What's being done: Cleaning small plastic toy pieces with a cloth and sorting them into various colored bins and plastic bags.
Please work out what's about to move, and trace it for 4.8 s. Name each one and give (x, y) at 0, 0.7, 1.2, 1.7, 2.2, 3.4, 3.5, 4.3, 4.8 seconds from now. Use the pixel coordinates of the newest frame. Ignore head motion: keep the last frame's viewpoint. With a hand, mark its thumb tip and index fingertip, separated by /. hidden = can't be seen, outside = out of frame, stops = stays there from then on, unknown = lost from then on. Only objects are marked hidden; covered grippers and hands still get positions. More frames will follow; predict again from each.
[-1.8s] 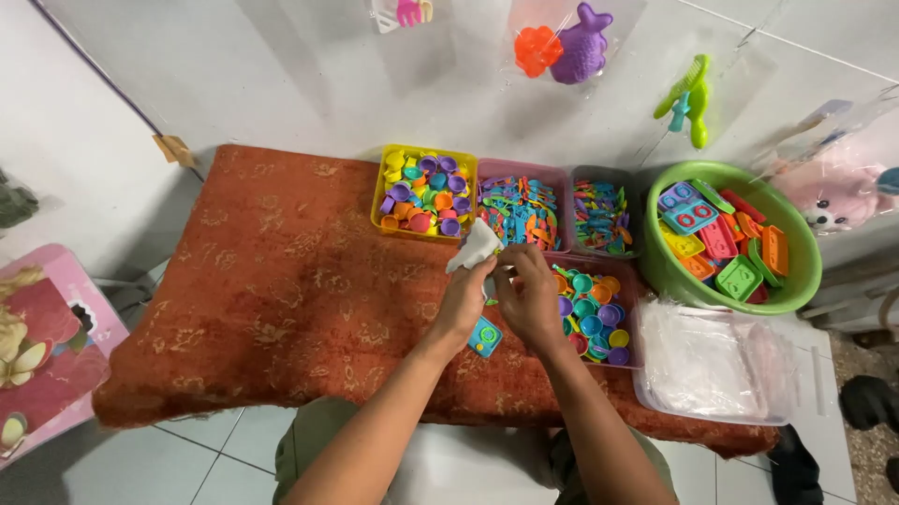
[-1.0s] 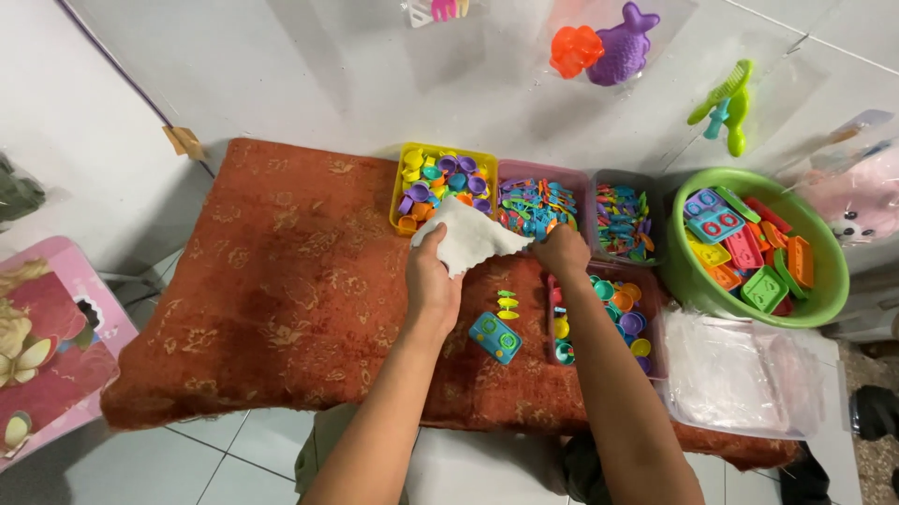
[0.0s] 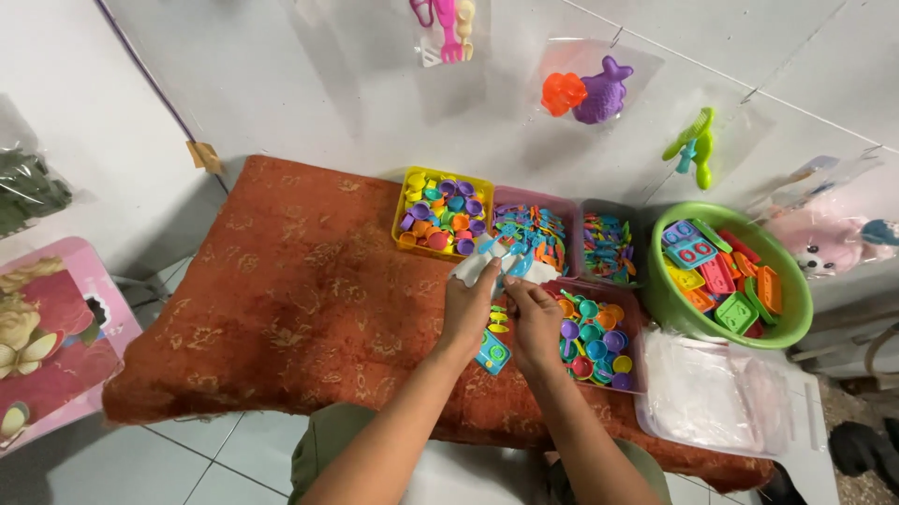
white and purple cloth: (499, 264) (541, 293) (521, 289) (515, 300) (516, 301) (503, 279) (508, 277) (510, 276) (515, 272)
blue toy cutlery set: (511, 261) (525, 286) (525, 300) hidden hidden hidden (519, 276) (525, 272) (530, 269)
left hand: (503, 258)/(494, 261) (519, 287)/(508, 272) (505, 229)/(525, 265) (511, 291)/(512, 273) (507, 292)/(514, 272) (491, 267)/(487, 254) (496, 266)/(490, 257) (505, 266)/(500, 262) (512, 268)/(507, 256)
right hand: (509, 280)/(506, 286) (556, 287)/(544, 287) (552, 279)/(548, 287) (535, 292)/(543, 290) (536, 287)/(538, 295) (726, 466)/(694, 460) (720, 469)/(692, 469) unknown

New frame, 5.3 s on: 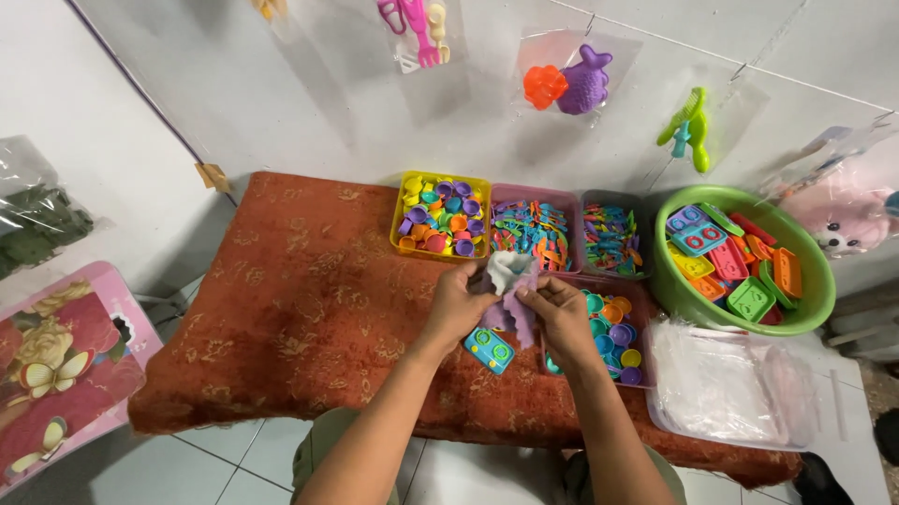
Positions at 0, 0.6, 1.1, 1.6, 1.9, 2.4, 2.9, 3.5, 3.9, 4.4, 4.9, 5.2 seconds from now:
blue toy cutlery set: hidden hidden (516, 278) hidden hidden hidden hidden (535, 267) (518, 274) (518, 296) (516, 305) (522, 297)
left hand: (507, 292)/(501, 267) (494, 299)/(502, 290) (503, 296)/(507, 286) (499, 291)/(502, 274) (513, 284)/(504, 276) (508, 288)/(507, 291) (509, 290)/(509, 287) (520, 295)/(510, 288) (500, 277)/(494, 281) (512, 295)/(503, 301) (515, 298)/(500, 309) (511, 295)/(499, 315)
right hand: (520, 288)/(525, 289) (528, 296)/(525, 293) (527, 298)/(526, 297) (519, 296)/(523, 294) (530, 293)/(527, 290) (527, 294)/(529, 294) (525, 297)/(531, 298) (541, 286)/(542, 297) (544, 281)/(536, 283) (527, 293)/(530, 290) (522, 299)/(526, 295) (547, 289)/(537, 294)

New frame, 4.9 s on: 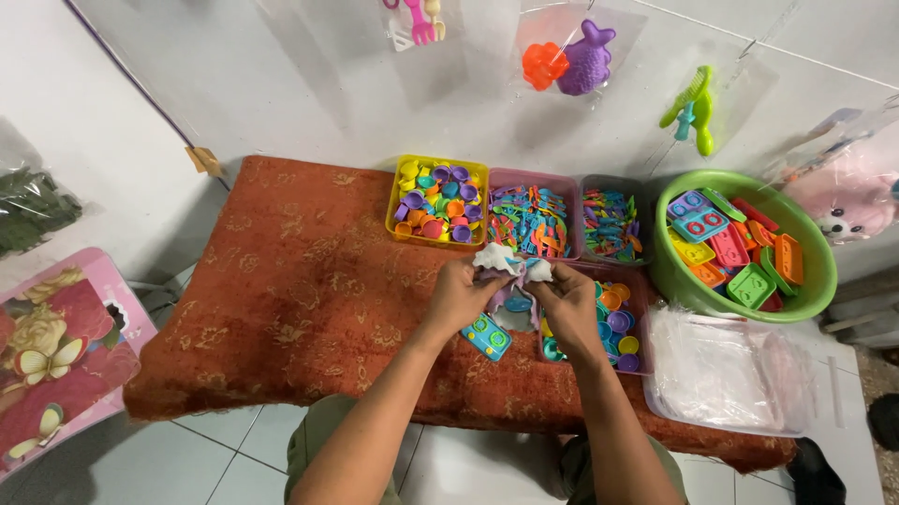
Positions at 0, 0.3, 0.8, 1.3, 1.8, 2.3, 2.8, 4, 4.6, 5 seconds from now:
white and purple cloth: (513, 279) (516, 276) (519, 277) (507, 280) (511, 284) (509, 281) (516, 274) (511, 267) (521, 263) (520, 266)
blue toy cutlery set: (515, 286) (521, 278) (527, 271) (514, 300) (519, 305) (517, 299) (522, 279) (526, 257) hidden hidden
left hand: (514, 279)/(499, 290) (510, 276)/(498, 296) (511, 271)/(498, 294) (515, 268)/(498, 290) (514, 282)/(500, 284) (513, 282)/(501, 279) (516, 279)/(501, 270) (511, 272)/(494, 261) (517, 278)/(505, 272) (521, 285)/(508, 262)
right hand: (521, 280)/(526, 276) (547, 270)/(537, 275) (559, 263)/(544, 258) (532, 269)/(535, 274) (531, 270)/(531, 281) (530, 268)/(531, 276) (534, 264)/(534, 272) (528, 275)/(528, 269) (534, 272)/(540, 260) (533, 268)/(534, 267)

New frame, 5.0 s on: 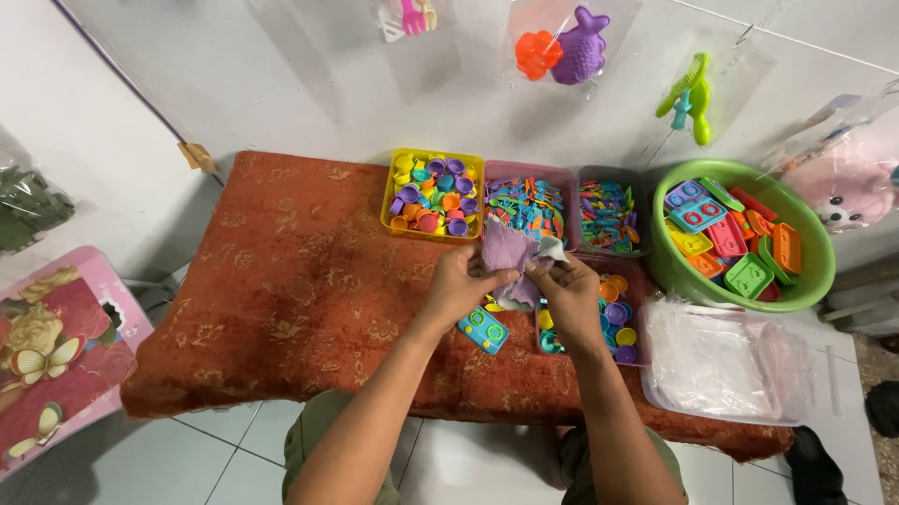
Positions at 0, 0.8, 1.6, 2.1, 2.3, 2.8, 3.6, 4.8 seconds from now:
white and purple cloth: (517, 261) (520, 269) (514, 275) (522, 276) (516, 292) (499, 272) (509, 277) (511, 275)
blue toy cutlery set: hidden (513, 266) (520, 288) (521, 271) (524, 299) (508, 273) (512, 287) (514, 299)
left hand: (518, 280)/(505, 257) (501, 269)/(491, 243) (506, 275)/(504, 261) (496, 265)/(497, 248) (507, 279)/(509, 272) (494, 252)/(495, 259) (495, 268)/(492, 262) (499, 266)/(496, 247)
right hand: (529, 263)/(531, 261) (557, 277)/(543, 270) (522, 277)/(526, 270) (537, 280)/(528, 266) (527, 261)/(527, 258) (534, 249)/(522, 270) (534, 273)/(524, 263) (532, 261)/(530, 273)

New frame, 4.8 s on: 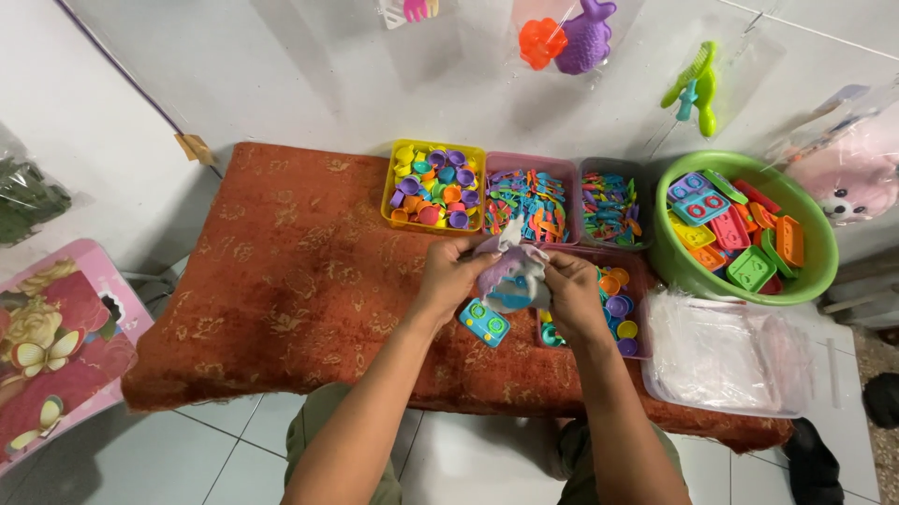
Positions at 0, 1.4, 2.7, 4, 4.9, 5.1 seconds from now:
white and purple cloth: (513, 268) (464, 234) (371, 209) (458, 229) (502, 232) (500, 237)
blue toy cutlery set: (515, 292) (514, 263) (464, 280) stops
left hand: (501, 259)/(498, 240) (456, 221)/(455, 213) (348, 196)/(363, 196) (458, 216)/(447, 232) (494, 244)/(498, 241) (492, 239)/(488, 238)
right hand: (534, 253)/(532, 266) (530, 254)/(534, 250) (475, 207)/(478, 207) (487, 257)/(488, 246) (525, 234)/(510, 237) (513, 246)/(505, 250)

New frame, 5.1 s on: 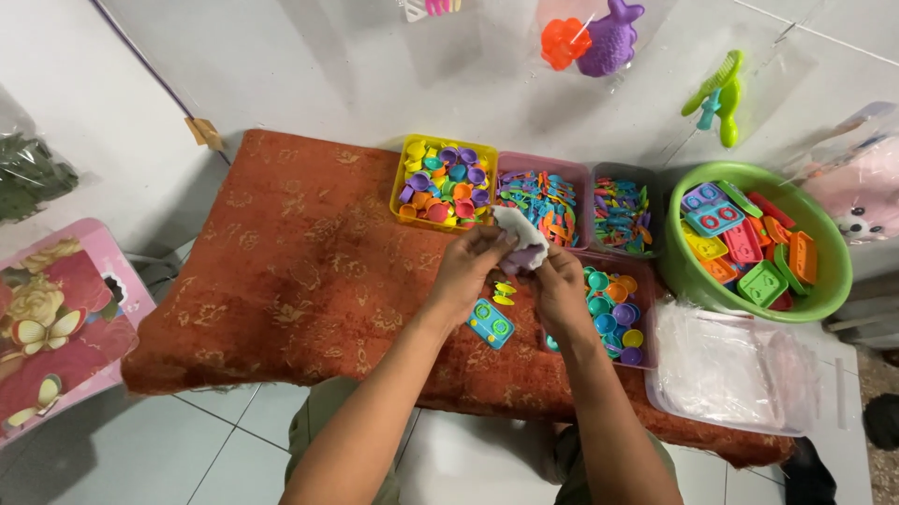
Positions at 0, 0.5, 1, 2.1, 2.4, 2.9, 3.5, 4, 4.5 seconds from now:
left hand: (513, 241)/(508, 239) (525, 239)/(502, 239) (517, 233)/(519, 240) (530, 251)/(521, 244) (522, 232)/(509, 242) (520, 229)/(509, 241) (506, 232)/(503, 233) (510, 233)/(510, 238) (530, 242)/(528, 251)
right hand: (532, 249)/(524, 253) (524, 256)/(518, 257) (526, 252)/(523, 260) (550, 239)/(535, 242) (527, 246)/(517, 245) (524, 249)/(518, 249) (519, 253)/(509, 242) (527, 256)/(518, 256) (555, 240)/(543, 240)

